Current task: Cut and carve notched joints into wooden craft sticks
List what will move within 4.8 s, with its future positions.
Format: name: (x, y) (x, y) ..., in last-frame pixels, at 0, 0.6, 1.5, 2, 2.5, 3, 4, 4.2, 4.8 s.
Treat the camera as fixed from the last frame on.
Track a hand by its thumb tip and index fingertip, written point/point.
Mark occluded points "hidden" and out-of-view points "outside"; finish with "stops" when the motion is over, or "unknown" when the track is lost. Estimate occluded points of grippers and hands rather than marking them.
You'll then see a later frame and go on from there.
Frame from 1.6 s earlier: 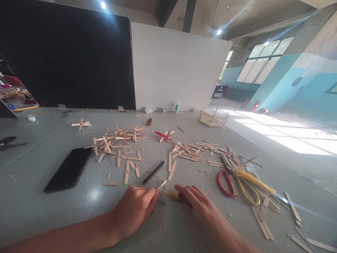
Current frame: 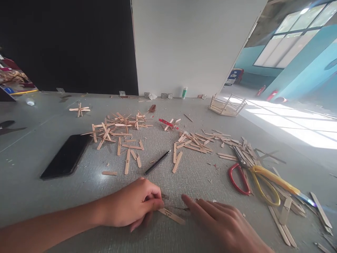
pen-marked wooden craft stick: (170, 214) (170, 208) (171, 209) (172, 208) (171, 207) (170, 203) (168, 202) stops
slim gold metal file: (185, 209) hidden hidden (178, 202) (179, 203) hidden hidden hidden hidden
right hand: (204, 216)/(184, 198) (207, 218)/(185, 204) (203, 219)/(185, 206) (207, 209)/(189, 211) (210, 214)/(184, 199) (210, 219)/(182, 201) (199, 206)/(190, 210) (196, 213)/(191, 221) (196, 211)/(192, 221)

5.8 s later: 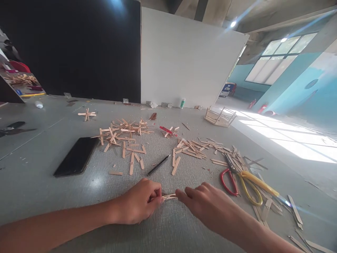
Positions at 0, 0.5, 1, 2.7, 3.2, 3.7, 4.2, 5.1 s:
pen-marked wooden craft stick: (168, 197) (164, 196) (166, 198) (166, 204) (160, 183) (162, 183) (167, 190) (168, 183)
slim gold metal file: (172, 195) (170, 195) (169, 195) (175, 202) (176, 202) (179, 196) (188, 197) (184, 195)
left hand: (163, 199)/(155, 207) (164, 198)/(155, 206) (163, 202)/(155, 207) (172, 241)/(168, 181) (165, 188)/(160, 162) (166, 186)/(171, 182) (164, 199)/(176, 190) (164, 185)/(165, 168)
right hand: (192, 202)/(184, 205) (182, 210)/(183, 222) (185, 200)/(181, 204) (190, 220)/(177, 191) (190, 217)/(181, 206) (204, 225)/(186, 209) (193, 196)/(197, 194) unknown

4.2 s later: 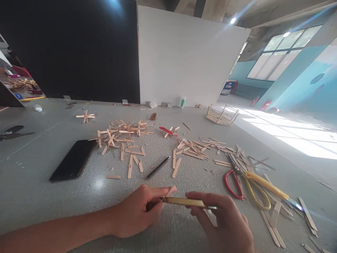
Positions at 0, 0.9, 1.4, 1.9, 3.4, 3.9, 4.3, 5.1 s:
pen-marked wooden craft stick: (167, 195) (168, 187) (169, 185) (167, 183) (160, 174) stops
slim gold metal file: (190, 203) (184, 201) (181, 199) (191, 187) (179, 184) (176, 179) (174, 198) (176, 182)
left hand: (164, 205)/(177, 194) (163, 189)/(164, 171) (162, 184)/(164, 171) (160, 185)/(150, 202) (153, 177)/(148, 189) (153, 176)/(147, 189) (153, 177)/(149, 189) (154, 175)/(152, 183)

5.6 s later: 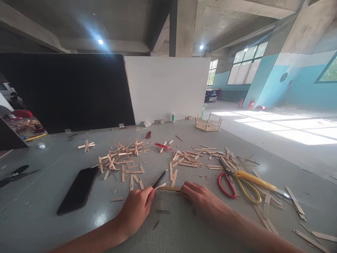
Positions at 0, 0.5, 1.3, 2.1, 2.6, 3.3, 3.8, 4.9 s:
pen-marked wooden craft stick: (161, 186) (159, 185) (158, 187) (159, 187) (158, 186) (157, 187) (157, 185) (149, 179)
slim gold metal file: (175, 190) (176, 190) (173, 205) (173, 205) (169, 208) (175, 208) (179, 194) (186, 213)
black pen: (160, 179) (160, 179) (160, 179) (160, 179) (160, 179) (160, 179) (160, 179) (138, 170)
left hand: (153, 189)/(151, 202) (152, 188)/(150, 202) (153, 191)/(151, 205) (152, 191)/(150, 204) (151, 190)/(149, 204) (151, 190)/(148, 204) (150, 189)/(148, 202) (145, 181)/(142, 194)
right hand: (184, 193)/(183, 201) (186, 194)/(192, 209) (187, 216)/(183, 216) (184, 211)/(184, 219) (184, 230)/(181, 231) (185, 217)/(186, 227) (189, 195)/(189, 202) (198, 227)/(199, 239)

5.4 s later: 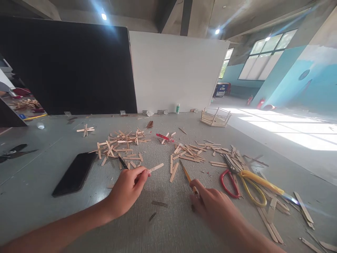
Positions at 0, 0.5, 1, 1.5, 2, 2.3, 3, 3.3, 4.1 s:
pen-marked wooden craft stick: (154, 169) (162, 181) (165, 194) (168, 200) (169, 225) (164, 201) (156, 222) (134, 194) (164, 238)
left hand: (148, 170)/(147, 183) (148, 186)/(153, 205) (150, 195)/(156, 219) (151, 201)/(157, 225) (151, 204)/(154, 222) (150, 190)/(163, 198) (144, 203)/(151, 213) (139, 173)/(138, 182) (158, 236)/(156, 235)
right hand: (195, 193)/(190, 189) (197, 188)/(194, 181) (197, 188)/(194, 181) (197, 187)/(194, 181) (197, 188)/(193, 180) (200, 187)/(196, 186) (204, 182)/(204, 189) (193, 183)/(201, 195) (193, 183)/(199, 196)

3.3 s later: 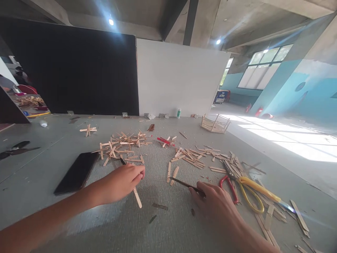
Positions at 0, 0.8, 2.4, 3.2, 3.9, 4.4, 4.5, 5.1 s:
pen-marked wooden craft stick: (136, 195) (165, 240) (164, 192) (166, 213) (164, 232) (168, 225) stops
yellow and black utility knife: (264, 191) (264, 191) (249, 154) (205, 216) (205, 197) (196, 209) (195, 217) (186, 222)
left hand: (141, 174)/(140, 184) (159, 237)/(156, 237) (161, 195)/(163, 201) (165, 210)/(161, 218) (160, 232)/(167, 218) (169, 252)/(176, 210) outside/(176, 210) (174, 252)/(174, 208)
right hand: (193, 188)/(201, 199) (194, 187)/(199, 201) (229, 161)/(232, 160) (186, 218)/(178, 206) (215, 189)/(190, 189) (192, 215)/(188, 207) (191, 222)/(188, 225) (192, 225)/(175, 216)

